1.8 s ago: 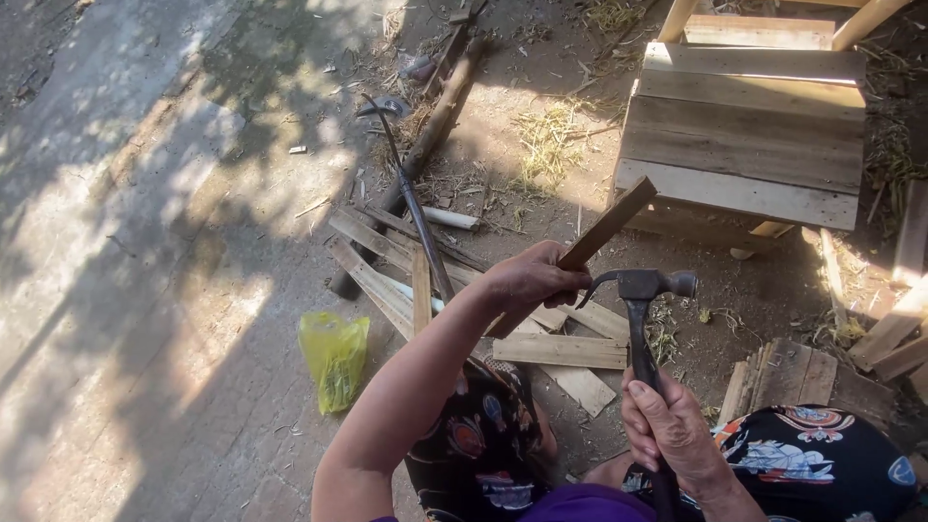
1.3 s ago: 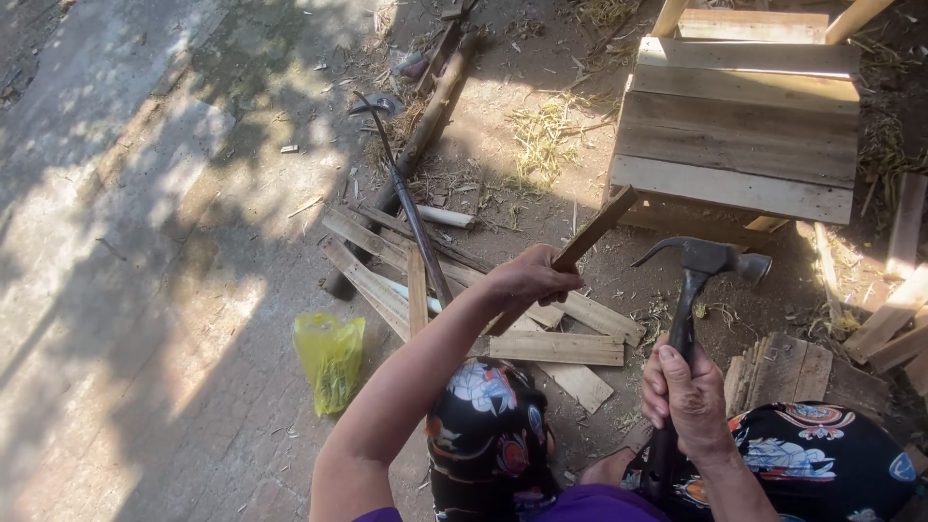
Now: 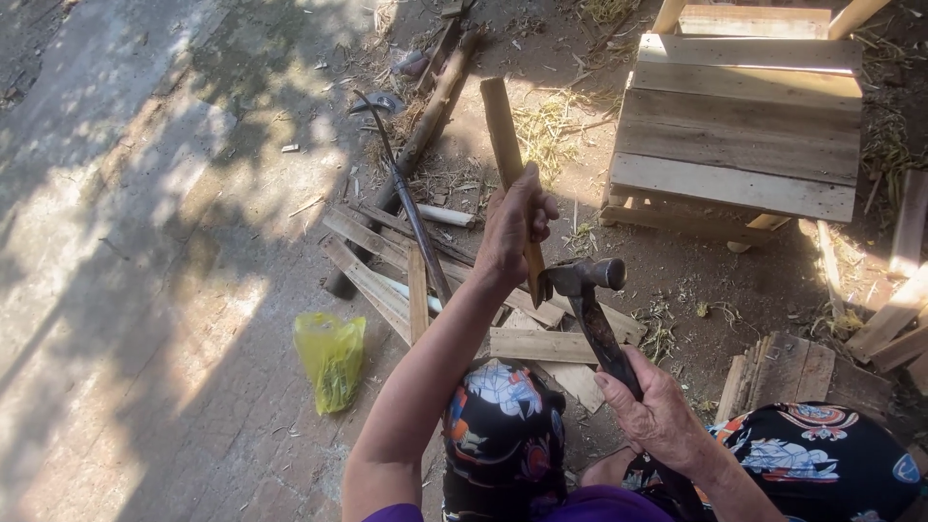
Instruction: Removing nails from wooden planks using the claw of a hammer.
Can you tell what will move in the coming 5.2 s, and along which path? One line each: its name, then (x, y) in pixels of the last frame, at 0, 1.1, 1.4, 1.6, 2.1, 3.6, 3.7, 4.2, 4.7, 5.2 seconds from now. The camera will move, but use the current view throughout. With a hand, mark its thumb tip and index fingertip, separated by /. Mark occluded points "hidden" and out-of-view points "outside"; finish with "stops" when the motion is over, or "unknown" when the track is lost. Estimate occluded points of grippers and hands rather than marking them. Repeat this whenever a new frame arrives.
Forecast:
claw hammer with black handle: (621, 371) (631, 394) (629, 405) (638, 410) (639, 372) (684, 390) (690, 389) (690, 388) (683, 382) (693, 377)
narrow brown wooden plank: (516, 191) (511, 203) (539, 208) (533, 201) (413, 295) (401, 340) stops
wide pale wooden plank: (550, 345) (550, 345) (550, 345) (550, 345) (550, 345) (550, 345) (550, 345) (557, 347) (572, 328) (601, 306)
left hand: (533, 171)/(538, 186) (532, 189)/(531, 213) (566, 212)/(558, 232) (552, 206)/(546, 222) (401, 271)/(413, 273) (584, 326)/(583, 330) (581, 329)/(580, 328) (556, 355)/(551, 331) (545, 337)/(560, 315) (563, 298)/(579, 247)
right hand: (601, 384)/(596, 379) (624, 404)/(609, 410) (628, 414)/(611, 418) (641, 428)/(626, 434) (620, 382)/(625, 373) (664, 375)/(663, 372) (671, 373)/(670, 370) (667, 373)/(667, 369) (660, 371)/(664, 373) (661, 362)/(678, 361)

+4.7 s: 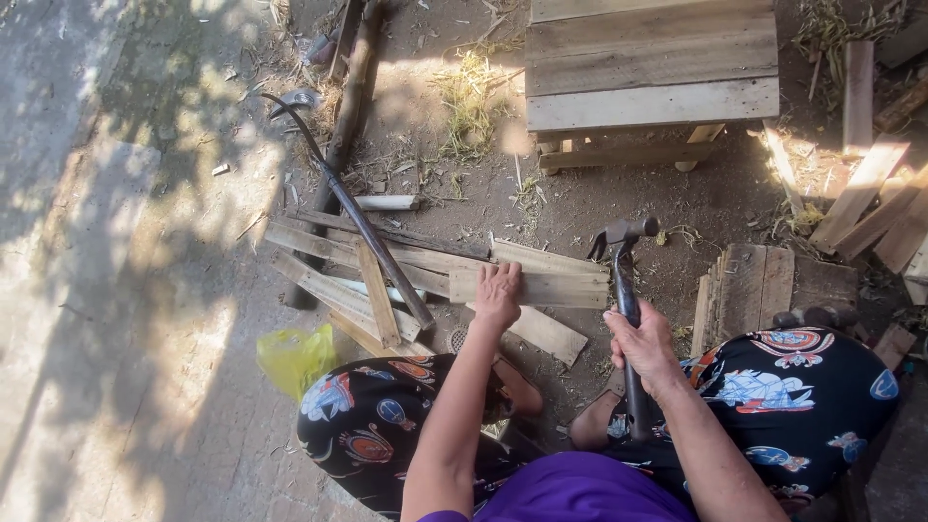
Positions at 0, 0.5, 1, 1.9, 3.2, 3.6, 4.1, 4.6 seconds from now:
claw hammer with black handle: (629, 319) (639, 311) (615, 327) (586, 345) (615, 363) (601, 339) (587, 321) (613, 313)
wide pale wooden plank: (529, 287) (537, 262) (459, 255) (435, 227) (436, 240) (477, 247) (500, 251) (518, 225)
left hand: (505, 301)/(514, 277) (499, 263)/(498, 208) (433, 232)/(471, 209) (433, 227)/(464, 205) (405, 221)/(451, 196) (470, 237)/(491, 206) (497, 252)/(512, 213) (540, 261)/(510, 230)
right hand: (605, 313)/(612, 314) (606, 304)/(623, 299) (584, 333)/(588, 318) (577, 363)/(580, 335) (591, 368)/(590, 351) (577, 344)/(580, 322) (557, 330)/(571, 306) (586, 322)/(591, 302)

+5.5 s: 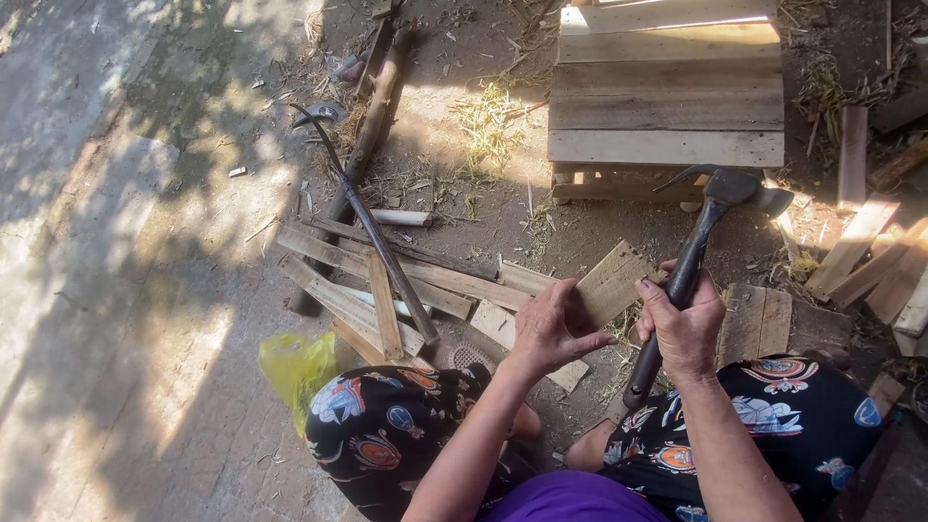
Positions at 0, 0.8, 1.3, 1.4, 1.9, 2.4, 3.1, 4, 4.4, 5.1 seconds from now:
claw hammer with black handle: (679, 287) (657, 301) (650, 310) (666, 288) (635, 305) (643, 305) (635, 306) (634, 300) (643, 291) (691, 242)
wide pale wooden plank: (592, 300) (554, 346) (505, 388) (503, 391) (498, 388) (502, 384) (505, 388) (507, 373) (500, 362) (534, 237)
left hand: (615, 343)/(580, 287) (563, 305)/(566, 294) (517, 352)/(528, 328) (515, 352)/(522, 330) (514, 342)/(511, 322) (512, 341)/(516, 326) (522, 344)/(521, 325) (517, 343)/(528, 320) (508, 322)/(514, 306) (560, 196)/(535, 161)
right hand: (642, 281)/(664, 267) (639, 318)/(650, 291) (624, 281)/(620, 270) (652, 270)/(643, 256) (593, 315)/(604, 285) (605, 305)/(622, 284) (590, 306)/(608, 286) (607, 310)/(615, 293) (616, 298)/(622, 282) (673, 231)/(675, 213)

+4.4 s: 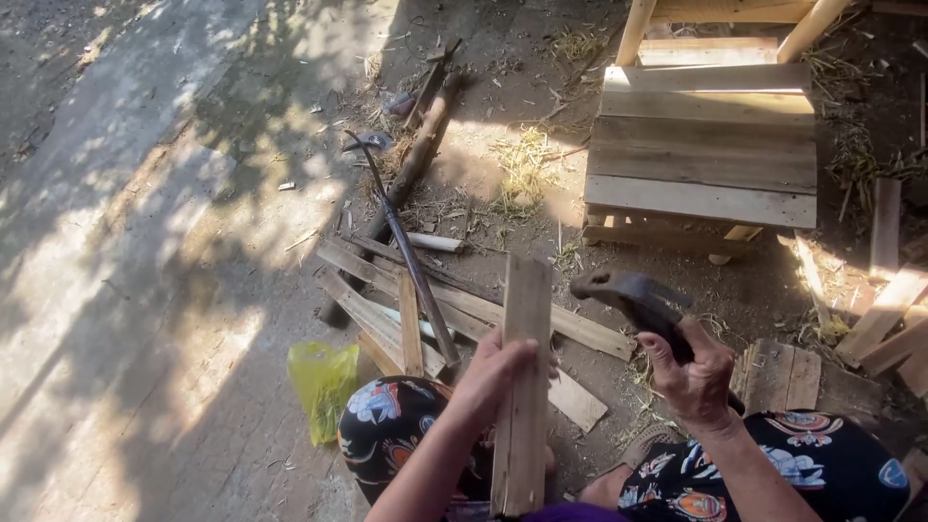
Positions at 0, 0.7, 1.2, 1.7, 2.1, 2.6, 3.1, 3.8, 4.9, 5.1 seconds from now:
claw hammer with black handle: (670, 334) (720, 292) (691, 264) (694, 273) (694, 276) (692, 275) (693, 282) (690, 268) stops
wide pale wooden plank: (522, 386) (562, 269) (579, 256) (579, 252) (569, 248) (567, 246) (566, 246) (558, 248) stops
left hand: (535, 348)/(540, 333) (592, 232)/(570, 197) (616, 254)/(598, 204) (620, 254)/(598, 208) (620, 258)/(603, 209) (614, 259)/(602, 210) (612, 257)/(601, 208) (591, 258)/(609, 210) stops
right hand: (643, 337)/(649, 322) (703, 279)/(706, 261) (672, 248)/(688, 214) (673, 259)/(690, 220) (673, 263)/(689, 223) (673, 262)/(689, 221) (668, 268)/(683, 226) (675, 250)/(690, 220) (677, 255)/(695, 215) (667, 256)/(682, 214)

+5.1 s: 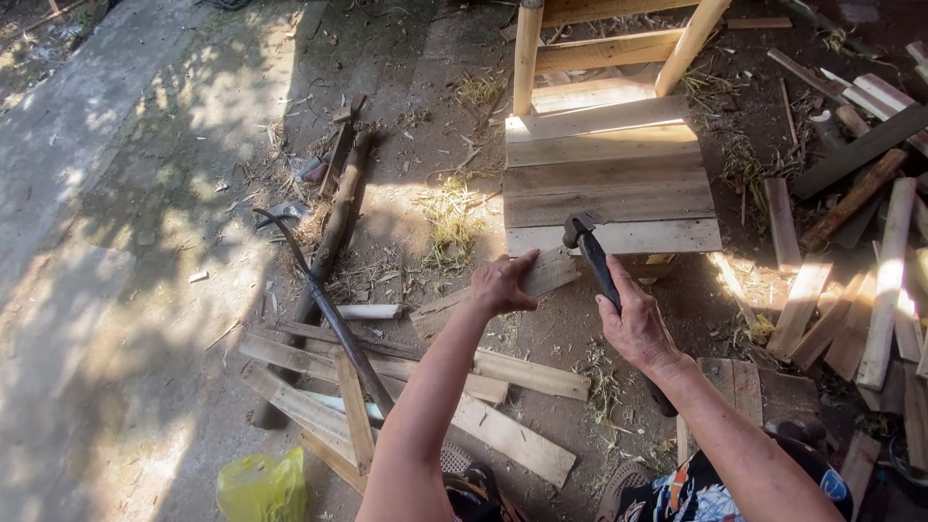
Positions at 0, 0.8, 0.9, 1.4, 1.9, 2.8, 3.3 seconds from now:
claw hammer with black handle: (619, 304) (617, 304) (619, 306) (648, 301) (657, 313) (640, 325) (624, 340)
wide pale wooden plank: (496, 294) (494, 292) (495, 293) (509, 280) (521, 305) (529, 301) (516, 297)
left hand: (532, 301)/(537, 253) (529, 301)/(538, 253) (528, 302)/(538, 253) (540, 272)/(540, 255) (551, 278)/(551, 295) (563, 278)/(557, 289) (547, 281)/(542, 295)
right hand: (597, 294)/(602, 251) (598, 298)/(603, 254) (599, 298)/(604, 254) (631, 276)/(623, 261) (645, 270)/(618, 270) (623, 281)/(603, 293) (592, 310)/(596, 321)

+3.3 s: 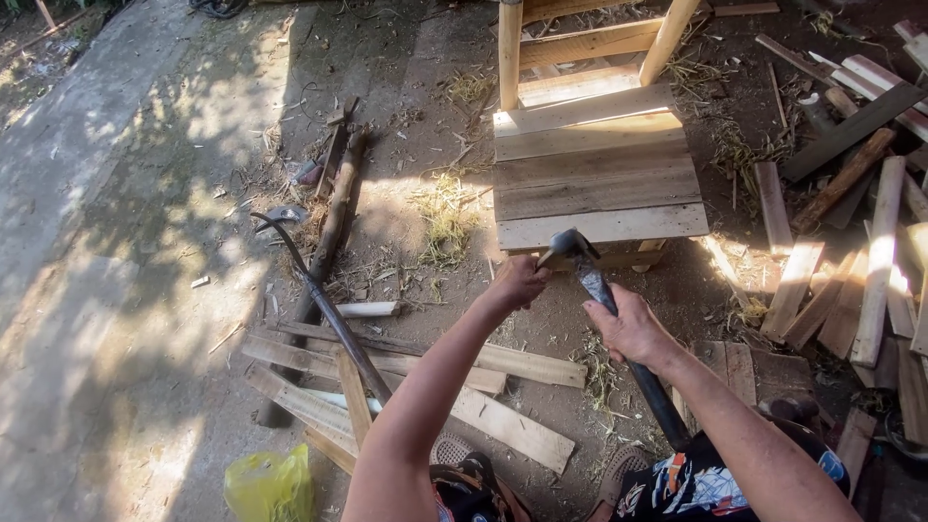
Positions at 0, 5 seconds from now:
claw hammer with black handle: (621, 331) outside
wide pale wooden plank: (515, 290) (635, 374)
left hand: (545, 274)/(540, 288) (668, 335)/(677, 322)
right hand: (589, 301)/(593, 312) outside

